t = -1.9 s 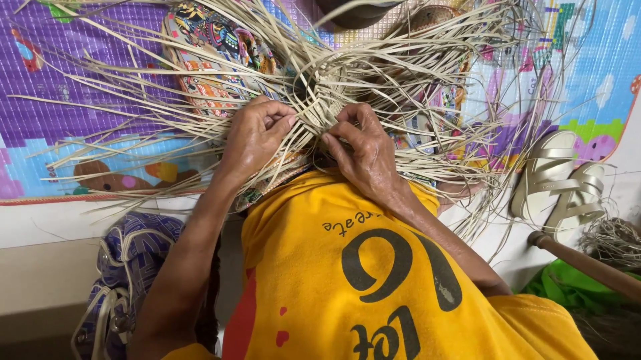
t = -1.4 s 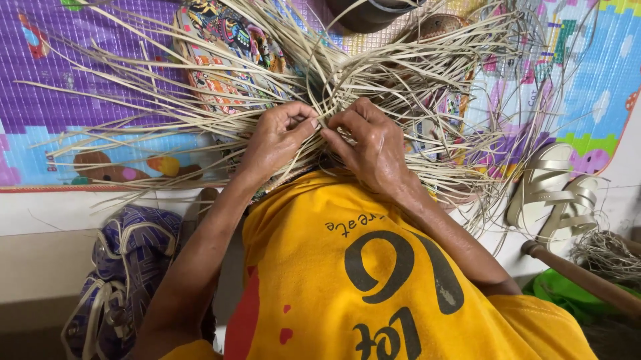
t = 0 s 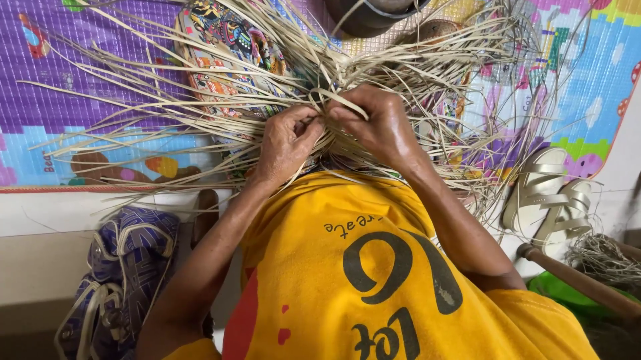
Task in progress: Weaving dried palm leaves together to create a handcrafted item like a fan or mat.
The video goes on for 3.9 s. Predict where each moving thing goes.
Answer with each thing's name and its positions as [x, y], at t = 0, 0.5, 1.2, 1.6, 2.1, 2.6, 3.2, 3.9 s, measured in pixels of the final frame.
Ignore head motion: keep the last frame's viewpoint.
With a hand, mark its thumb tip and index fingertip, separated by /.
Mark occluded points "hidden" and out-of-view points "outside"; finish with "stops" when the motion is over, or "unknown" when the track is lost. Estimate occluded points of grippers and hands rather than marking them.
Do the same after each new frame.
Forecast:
woven palm leaf piece with loose strands: [329, 98] [329, 98] [338, 102] stops
right hand: [333, 114]/[333, 106] [333, 132]/[329, 128] [340, 134]/[346, 131] [325, 105]/[325, 107] [337, 128]/[340, 122] [363, 121]/[365, 116] [357, 135]/[352, 130] [347, 112]/[353, 114]

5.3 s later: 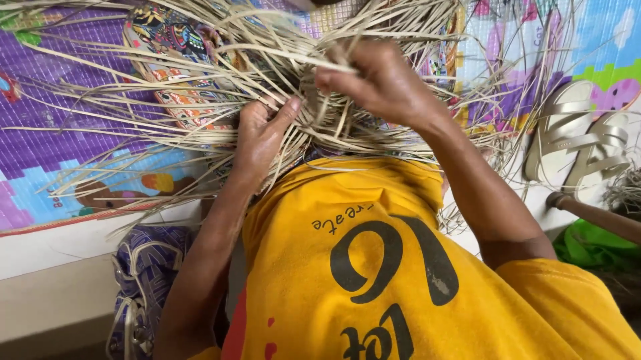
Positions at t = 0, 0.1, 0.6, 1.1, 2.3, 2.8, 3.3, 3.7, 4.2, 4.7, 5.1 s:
woven palm leaf piece with loose strands: [314, 92] [316, 88] [312, 93] [318, 97] [326, 80] [324, 87] [323, 86] [321, 87] [307, 99] [315, 94] [308, 94]
left hand: [296, 107]/[298, 104] [295, 109]/[299, 104] [299, 108]/[301, 109] [307, 119]/[306, 126] [306, 106]/[307, 115] [315, 120]/[313, 123] [297, 108]/[300, 112] [301, 105]/[295, 126] [264, 64]/[255, 73] [50, 73]/[93, 92] [278, 118]/[272, 114]
right hand: [324, 84]/[328, 87] [320, 107]/[326, 110] [321, 126]/[324, 123] [279, 99]/[285, 99] [323, 135]/[328, 117] [310, 111]/[324, 113] unknown

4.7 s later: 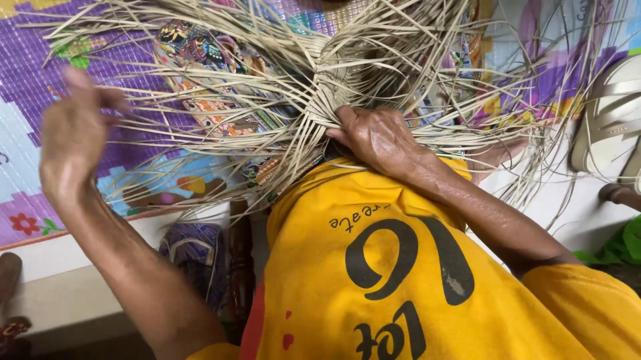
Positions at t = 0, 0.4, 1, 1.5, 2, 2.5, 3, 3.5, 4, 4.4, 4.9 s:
woven palm leaf piece with loose strands: [329, 88] [321, 89] [315, 91] [315, 90] [313, 85] [315, 80] [314, 94] [317, 93] [310, 93] [310, 95] [314, 88]
left hand: [83, 85]/[123, 99] [290, 115]/[285, 111] [290, 117]/[289, 112] [281, 110]/[282, 105] [277, 109]/[260, 93] [290, 105]/[280, 101] [281, 86]/[288, 116] [295, 86]/[300, 119] [295, 87]/[298, 117] [299, 89]/[305, 114] [308, 110]/[313, 138]
right hand: [330, 131]/[353, 127] [329, 137]/[343, 125] [317, 141]/[326, 107] [331, 139]/[334, 136] [549, 91]/[558, 94] [326, 119]/[324, 114] [416, 147]/[421, 148] [335, 113]/[329, 112] [314, 115]/[320, 117] [307, 124]/[318, 124] [308, 123]/[318, 127]

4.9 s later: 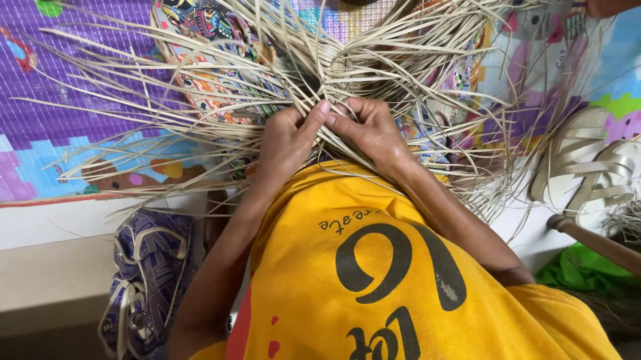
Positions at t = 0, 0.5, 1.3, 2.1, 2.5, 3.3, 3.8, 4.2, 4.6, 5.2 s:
woven palm leaf piece with loose strands: [330, 85] [332, 85] [329, 88] [342, 92] [327, 94] [327, 79] [332, 77] [338, 75] [337, 74] [330, 75]
left hand: [321, 106]/[319, 136] [319, 99]/[317, 103] [328, 103]/[324, 107] [332, 91]/[336, 90] [309, 78]/[322, 82] [303, 99]/[295, 98] [288, 122]/[288, 103] [297, 132]/[268, 63] [313, 84]/[301, 81] [301, 99]/[305, 96]
right hand: [320, 119]/[329, 125] [330, 120]/[336, 104] [334, 96]/[323, 95] [315, 104]/[334, 101] [332, 64]/[328, 42] [344, 98]/[326, 74] [340, 124]/[347, 94] [339, 120]/[344, 108] [337, 121]/[342, 108] [329, 105]/[334, 105]

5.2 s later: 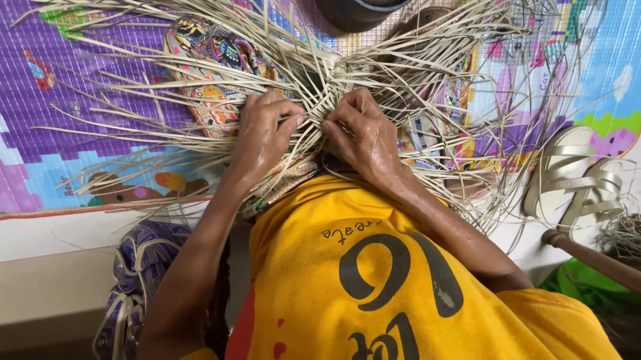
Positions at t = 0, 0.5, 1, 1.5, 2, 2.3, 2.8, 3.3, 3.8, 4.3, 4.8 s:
left hand: [300, 119]/[304, 116] [305, 113]/[309, 117] [306, 119]/[307, 118] [300, 123]/[303, 124] [306, 124]/[311, 127] [308, 123]/[313, 127] [312, 124]/[312, 124] [315, 121]/[311, 120] [314, 123]/[314, 127] [314, 129]/[313, 126] [316, 120]/[313, 123]
right hand: [325, 125]/[330, 125] [325, 123]/[330, 126] [318, 120]/[317, 120] [309, 118]/[311, 100] [317, 133]/[315, 129] [330, 123]/[324, 119] [319, 127]/[321, 128] [311, 118]/[318, 107] [329, 139]/[333, 133] [297, 112]/[303, 114] [320, 124]/[324, 115]

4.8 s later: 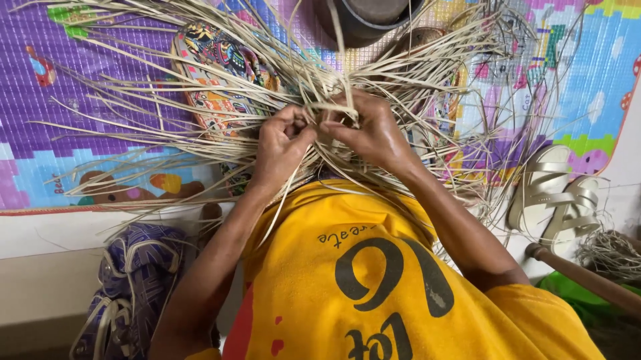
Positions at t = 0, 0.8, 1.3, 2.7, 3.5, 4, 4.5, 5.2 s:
left hand: [318, 126]/[314, 129] [322, 124]/[317, 143] [295, 108]/[303, 114] [295, 112]/[312, 123] [311, 132]/[310, 124] [304, 124]/[307, 124] [315, 130]/[312, 125] [306, 121]/[306, 120]
right hand: [322, 129]/[326, 120] [332, 147]/[332, 140] [335, 133]/[337, 131] [343, 168]/[349, 160] [403, 78]/[381, 97] [385, 117]/[365, 124] [335, 124]/[332, 121] [350, 126]/[353, 151]

